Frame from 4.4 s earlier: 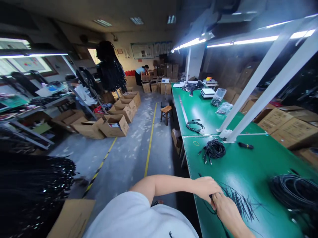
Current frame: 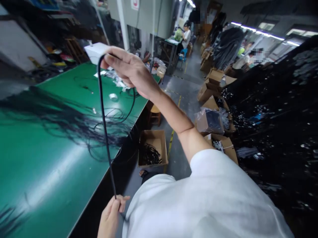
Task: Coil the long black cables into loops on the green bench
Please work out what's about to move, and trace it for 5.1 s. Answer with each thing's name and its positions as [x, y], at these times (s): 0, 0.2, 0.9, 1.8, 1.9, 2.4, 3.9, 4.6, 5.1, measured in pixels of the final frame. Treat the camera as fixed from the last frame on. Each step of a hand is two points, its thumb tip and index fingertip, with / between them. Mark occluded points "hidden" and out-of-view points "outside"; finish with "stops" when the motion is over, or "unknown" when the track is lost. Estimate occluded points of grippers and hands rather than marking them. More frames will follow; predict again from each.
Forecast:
long black cable: [105, 132] [86, 171] [89, 234] outside outside outside outside outside outside
left hand: [118, 193]/[121, 205] [90, 220]/[97, 220] outside/[99, 231] outside/[109, 227] outside/[110, 226] outside outside outside/[92, 237] outside
right hand: [106, 44]/[99, 51] [122, 110]/[125, 110] [82, 214]/[87, 210] [96, 219]/[102, 218] [95, 221]/[102, 219] [122, 182]/[127, 182] [98, 203]/[110, 198] outside [129, 169]/[134, 169]

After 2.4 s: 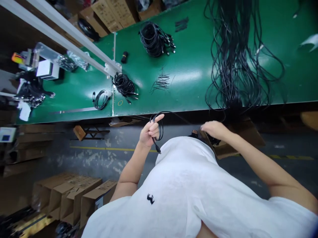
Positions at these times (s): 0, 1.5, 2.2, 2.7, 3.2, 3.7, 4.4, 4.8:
long black cable: [158, 128] [177, 135] [163, 132] [150, 129] [162, 131] [156, 131] [174, 140] [172, 135]
left hand: [155, 119]/[161, 115] [173, 137]/[181, 141] [174, 134]/[179, 130] [142, 125]/[142, 114] [144, 132]/[152, 134] [170, 130]/[173, 128] [179, 149]/[177, 155] [169, 134]/[175, 137]
right hand: [202, 128]/[202, 131] [193, 123]/[194, 127] [185, 139]/[182, 142] [210, 127]/[211, 131] [210, 105]/[211, 111] [185, 138]/[187, 137] [177, 135]/[169, 134] [176, 127]/[175, 128]

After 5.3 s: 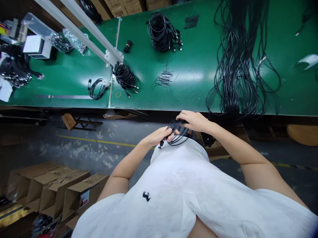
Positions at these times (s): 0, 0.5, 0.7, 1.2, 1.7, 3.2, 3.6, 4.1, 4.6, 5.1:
long black cable: [177, 132] [208, 103] [193, 104] [157, 120] [171, 131] [161, 132] [171, 131] [171, 130] [147, 125] [168, 134]
left hand: [174, 128]/[179, 133] [175, 124]/[176, 129] [173, 119]/[173, 126] [144, 115]/[150, 116] [168, 131]/[176, 135] [159, 122]/[162, 120] [159, 135]/[166, 135] [175, 135]/[179, 136] [149, 124]/[152, 119] [153, 133]/[161, 133]
right hand: [179, 125]/[175, 121] [221, 87]/[213, 90] [228, 79]/[231, 69] [192, 125]/[190, 125] [178, 123]/[179, 125] [187, 142]/[188, 142] [195, 108]/[193, 113] [176, 134]/[178, 134] [196, 136]/[198, 137] [201, 110]/[202, 115]

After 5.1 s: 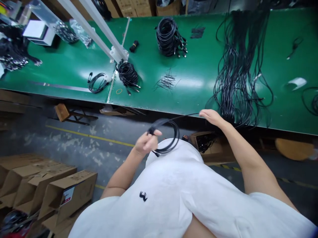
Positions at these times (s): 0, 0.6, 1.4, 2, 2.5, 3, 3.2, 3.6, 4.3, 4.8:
long black cable: [164, 136] [172, 139] [154, 131] [166, 135] [156, 124] [151, 128] [153, 130] [155, 116] [149, 111] [155, 107]
black twist tie: hidden hidden hidden hidden hidden hidden hidden hidden [176, 89] [155, 111]
left hand: [151, 133]/[158, 134] [162, 142]/[166, 147] [161, 131]/[164, 131] [169, 143]/[170, 145] [151, 122]/[152, 126] [147, 127]/[148, 132] [148, 123]/[151, 132] [153, 122]/[152, 127] [147, 110]/[151, 117] [148, 105]/[153, 110]
right hand: [199, 116]/[199, 121] [187, 124]/[190, 128] [187, 141]/[183, 140] [189, 142]/[183, 138] [162, 121]/[164, 125] [154, 124]/[152, 119] [155, 124]/[152, 121] [153, 119]/[151, 117] [176, 93]/[177, 93] [151, 107]/[154, 109]

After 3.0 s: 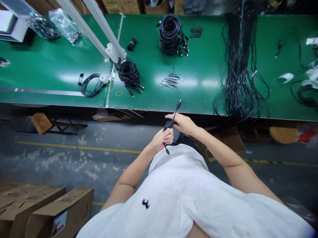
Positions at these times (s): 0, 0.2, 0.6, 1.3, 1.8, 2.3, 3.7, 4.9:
long black cable: [171, 129] [174, 130] [172, 113] [162, 108] [171, 106] [157, 109] [166, 107] hidden
black twist tie: hidden hidden hidden [183, 86] [171, 110] [160, 113] hidden hidden
left hand: [171, 127]/[170, 133] [170, 123]/[172, 133] [172, 122]/[170, 127] [161, 110]/[164, 117] [166, 105]/[169, 109] [160, 113]/[159, 109] [166, 104]/[166, 100] [167, 92]/[168, 94]
right hand: [171, 124]/[168, 119] [174, 123]/[169, 121] [172, 119]/[168, 117] [183, 91]/[184, 91] [167, 106]/[169, 109] [162, 114]/[163, 116] [162, 106]/[163, 104] unknown

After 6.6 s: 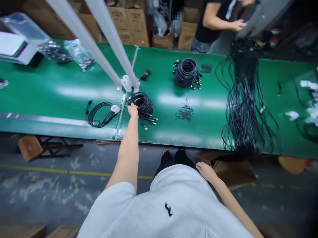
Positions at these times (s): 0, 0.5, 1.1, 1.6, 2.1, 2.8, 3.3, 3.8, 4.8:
long black cable: [160, 113] [147, 104] [147, 104] hidden hidden hidden hidden hidden hidden
long black cable: hidden hidden hidden [245, 176] [208, 169] [232, 193] [224, 196] [229, 199] [217, 181]
right hand: [198, 164]/[196, 167] [220, 157]/[219, 156] outside unknown

